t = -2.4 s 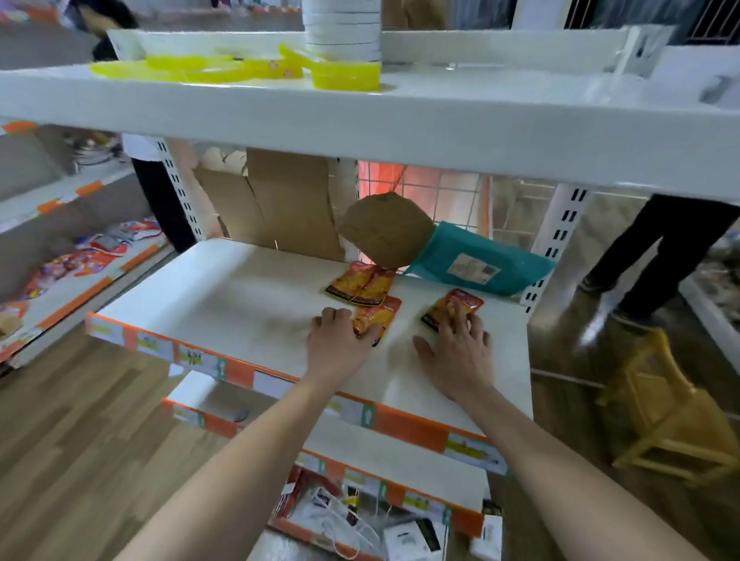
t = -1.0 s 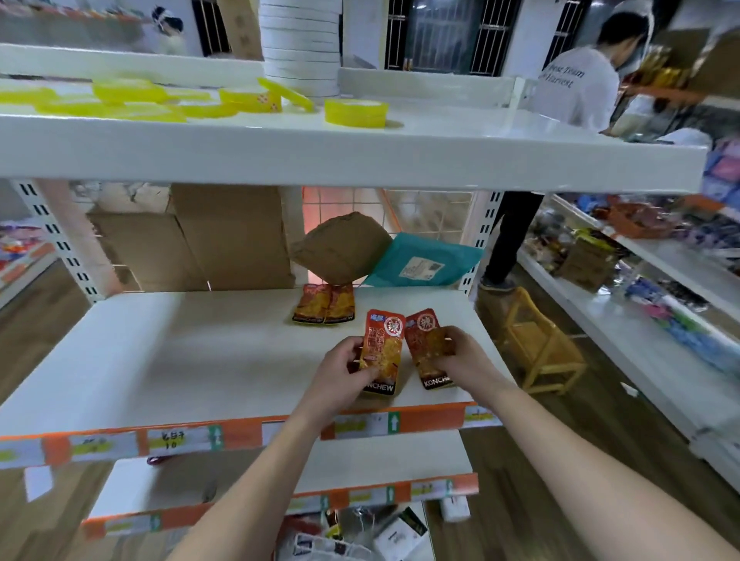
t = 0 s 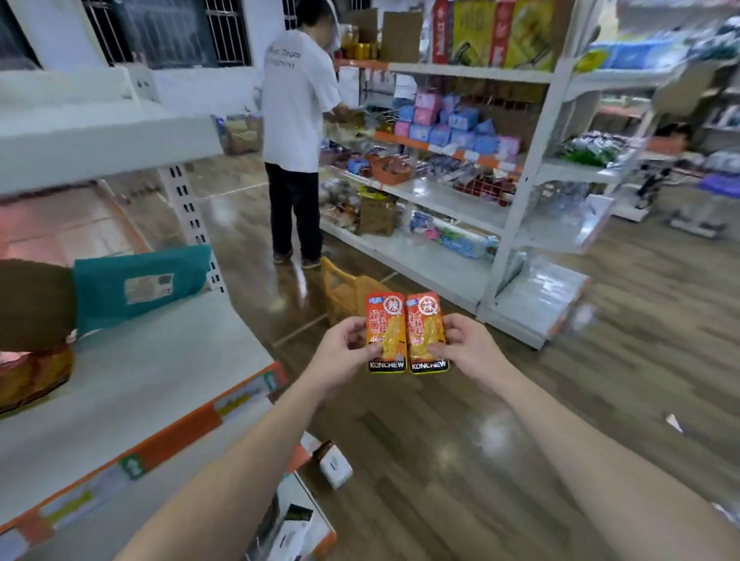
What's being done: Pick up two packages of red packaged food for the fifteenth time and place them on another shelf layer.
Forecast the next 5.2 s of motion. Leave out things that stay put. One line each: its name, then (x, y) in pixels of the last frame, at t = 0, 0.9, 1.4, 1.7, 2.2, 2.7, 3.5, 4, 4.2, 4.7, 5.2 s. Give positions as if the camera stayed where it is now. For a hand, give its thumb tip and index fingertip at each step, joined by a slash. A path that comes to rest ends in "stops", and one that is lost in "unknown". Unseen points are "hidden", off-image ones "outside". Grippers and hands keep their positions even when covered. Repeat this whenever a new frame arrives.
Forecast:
red KONCHEW snack packet: (386, 333) (607, 299) (656, 263) (692, 245) (705, 219) (691, 192) (673, 156) (647, 128) (636, 124) (632, 121) (621, 132)
red KONCHEW snack packet: (425, 333) (646, 312) (688, 274) (724, 254) (729, 226) (711, 198) (680, 157) (648, 134) (635, 130) (618, 131) (617, 132)
left hand: (383, 347)/(376, 326) (600, 307)/(601, 295) (650, 268)/(652, 257) (689, 250)/(690, 241) (703, 223)/(703, 216) (690, 195)/(688, 189) (677, 157)/(666, 154) (649, 131)/(637, 121) (636, 128)/(629, 111) (632, 122)/(625, 110) (621, 131)/(611, 122)
right hand: (425, 350)/(430, 329) (656, 323)/(656, 310) (694, 279)/(699, 269) (732, 259)/(736, 251) (738, 229)/(739, 223) (718, 199)/(720, 194) (686, 159)/(684, 154) (651, 139)/(651, 133) (641, 134)/(638, 130) (620, 128)/(617, 129) (621, 128)/(616, 130)

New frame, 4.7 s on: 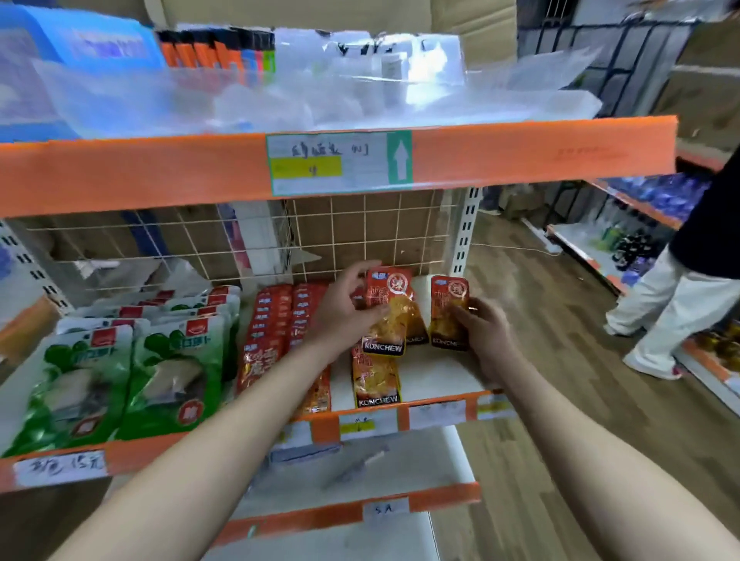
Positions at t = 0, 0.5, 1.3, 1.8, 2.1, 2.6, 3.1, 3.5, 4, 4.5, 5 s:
red KONCHEW snack packet: (386, 310) (417, 321) (410, 326) (400, 331) hidden hidden hidden hidden hidden hidden hidden
red KONCHEW snack packet: (449, 312) (466, 312) (461, 314) (423, 327) (410, 337) (410, 338) (410, 343) (410, 343) hidden hidden hidden
left hand: (396, 310)/(385, 264) (422, 319)/(414, 280) (409, 313)/(395, 280) (374, 351)/(368, 333) (375, 356)/(366, 334) (374, 354)/(363, 336) (340, 370)/(328, 349) (164, 423)/(148, 396) outside outside outside
right hand: (449, 306)/(448, 304) (469, 306)/(463, 306) (465, 307)/(461, 306) (426, 321)/(431, 316) (409, 330)/(418, 319) (409, 330)/(417, 310) (405, 325)/(413, 302) (198, 390)/(205, 345) outside outside outside

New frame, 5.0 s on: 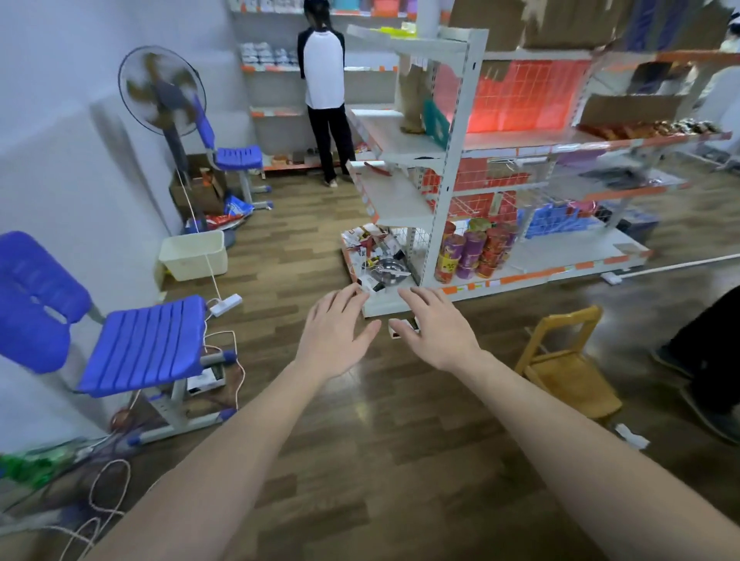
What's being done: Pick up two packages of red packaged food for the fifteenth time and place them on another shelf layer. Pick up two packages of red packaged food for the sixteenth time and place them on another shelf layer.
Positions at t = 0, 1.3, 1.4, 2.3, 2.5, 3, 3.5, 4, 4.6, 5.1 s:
red KONCHEW snack packet: hidden (410, 129) (410, 129) (410, 129) (410, 129) (409, 130) (410, 140) (394, 137) (404, 137) (379, 168)
red KONCHEW snack packet: hidden (413, 131) (413, 131) (413, 131) (413, 131) (409, 129) (404, 133) (402, 142) (395, 134) (363, 171)
left hand: (376, 320)/(366, 291) (345, 150)/(343, 148) (346, 146)/(346, 144) (356, 121)/(361, 123) (365, 120)/(369, 124) (394, 123)/(400, 123) (400, 131)/(406, 128) (386, 125)/(392, 123) (392, 127)/(399, 121) (368, 154)/(379, 154)
right hand: (394, 317)/(404, 292) (353, 154)/(362, 148) (356, 149)/(365, 145) (381, 125)/(393, 124) (391, 127)/(403, 126) (395, 128)/(404, 129) (394, 133)/(396, 133) (395, 134)/(403, 137) (388, 129)/(393, 124) (356, 162)/(364, 163)

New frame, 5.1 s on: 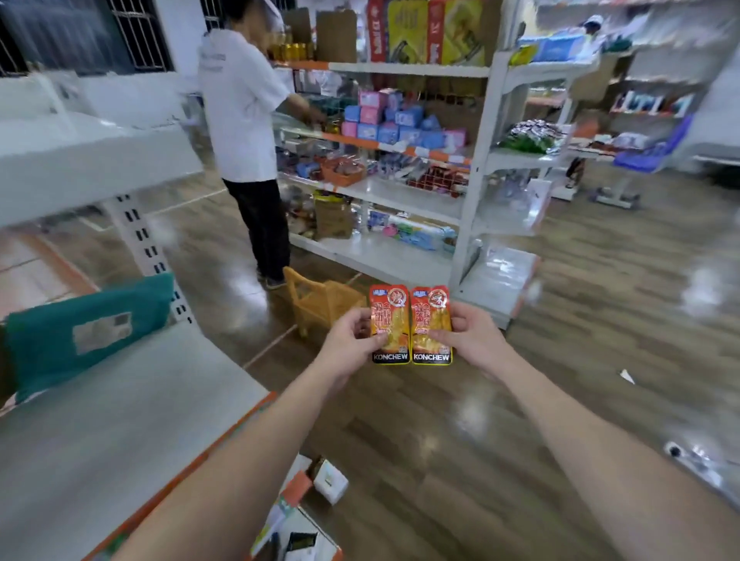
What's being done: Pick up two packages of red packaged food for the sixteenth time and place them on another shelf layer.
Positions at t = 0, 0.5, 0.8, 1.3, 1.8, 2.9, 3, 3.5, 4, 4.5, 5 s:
red KONCHEW snack packet: (390, 325) (511, 313) (526, 279) (558, 245) (604, 217) (604, 168) (603, 164) (585, 143) (559, 122) (541, 122) (540, 133)
red KONCHEW snack packet: (431, 325) (549, 319) (560, 284) (589, 247) (635, 214) (626, 162) (625, 158) (606, 133) (573, 116) (557, 113) (554, 116)
left hand: (388, 336)/(381, 315) (508, 320)/(507, 306) (521, 284)/(523, 269) (556, 246)/(555, 236) (604, 217)/(601, 208) (607, 166)/(603, 162) (606, 162)/(603, 158) (593, 139)/(585, 137) (566, 120)/(562, 105) (554, 116)/(545, 106) (555, 123)/(541, 116)
right hand: (428, 338)/(430, 317) (550, 330)/(551, 315) (562, 293)/(564, 283) (589, 254)/(594, 245) (636, 220)/(639, 212) (626, 166)/(628, 162) (626, 161)/(627, 157) (606, 138)/(605, 133) (572, 121)/(570, 116) (557, 119)/(554, 115) (550, 123)/(550, 117)

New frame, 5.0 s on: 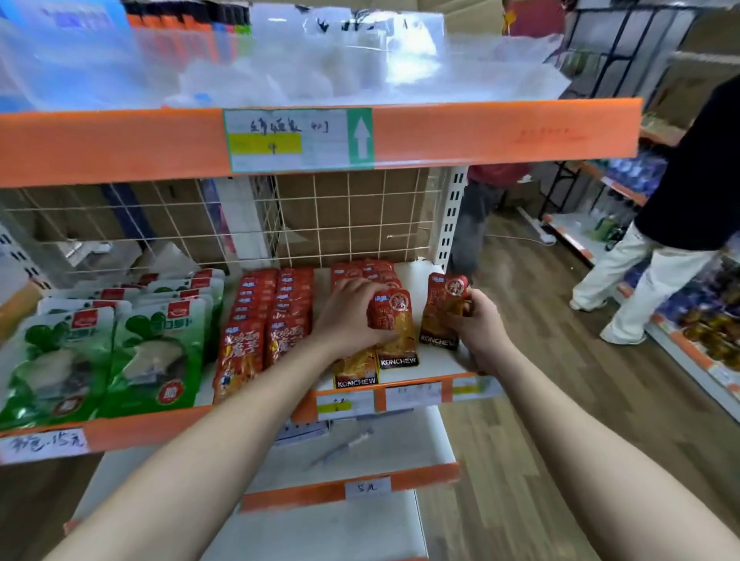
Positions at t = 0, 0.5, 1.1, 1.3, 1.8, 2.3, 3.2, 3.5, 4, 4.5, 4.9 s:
red KONCHEW snack packet: (444, 310) (445, 311) (395, 333) stops
left hand: (400, 332)/(385, 283) (399, 333)/(380, 286) (353, 339)/(351, 311) (356, 345)/(354, 318) (356, 345)/(352, 317) (364, 332)/(361, 294) (274, 322)/(268, 289) (252, 357)/(253, 309) (239, 356)/(241, 305) (70, 345)/(75, 302) (73, 390)/(93, 316)
right hand: (441, 320)/(444, 303) (445, 310)/(449, 300) (389, 334)/(400, 314) (393, 338)/(399, 318) (393, 345)/(396, 319) (396, 308)/(417, 281) (355, 283)/(359, 268) (264, 311)/(289, 277) (257, 315)/(281, 292) (143, 353)/(123, 306) (114, 367)/(135, 313)

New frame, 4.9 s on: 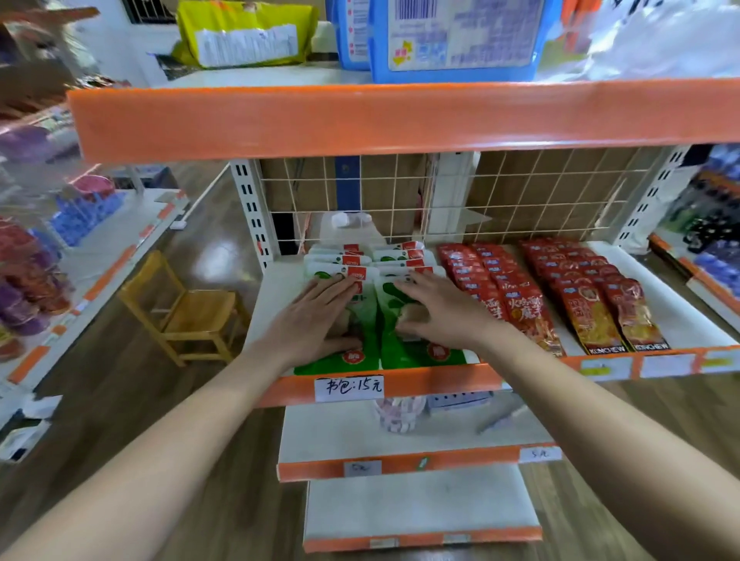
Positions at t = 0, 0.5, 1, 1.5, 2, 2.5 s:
left hand: (364, 343)/(357, 279) (372, 348)/(362, 278) (371, 346)/(361, 278) (440, 329)/(434, 300) (521, 335)/(515, 317) (512, 337)/(497, 306)
right hand: (396, 324)/(394, 277) (396, 338)/(389, 281) (396, 338)/(392, 278) (488, 311)/(481, 274) (540, 339)/(527, 299) (560, 330)/(549, 290)

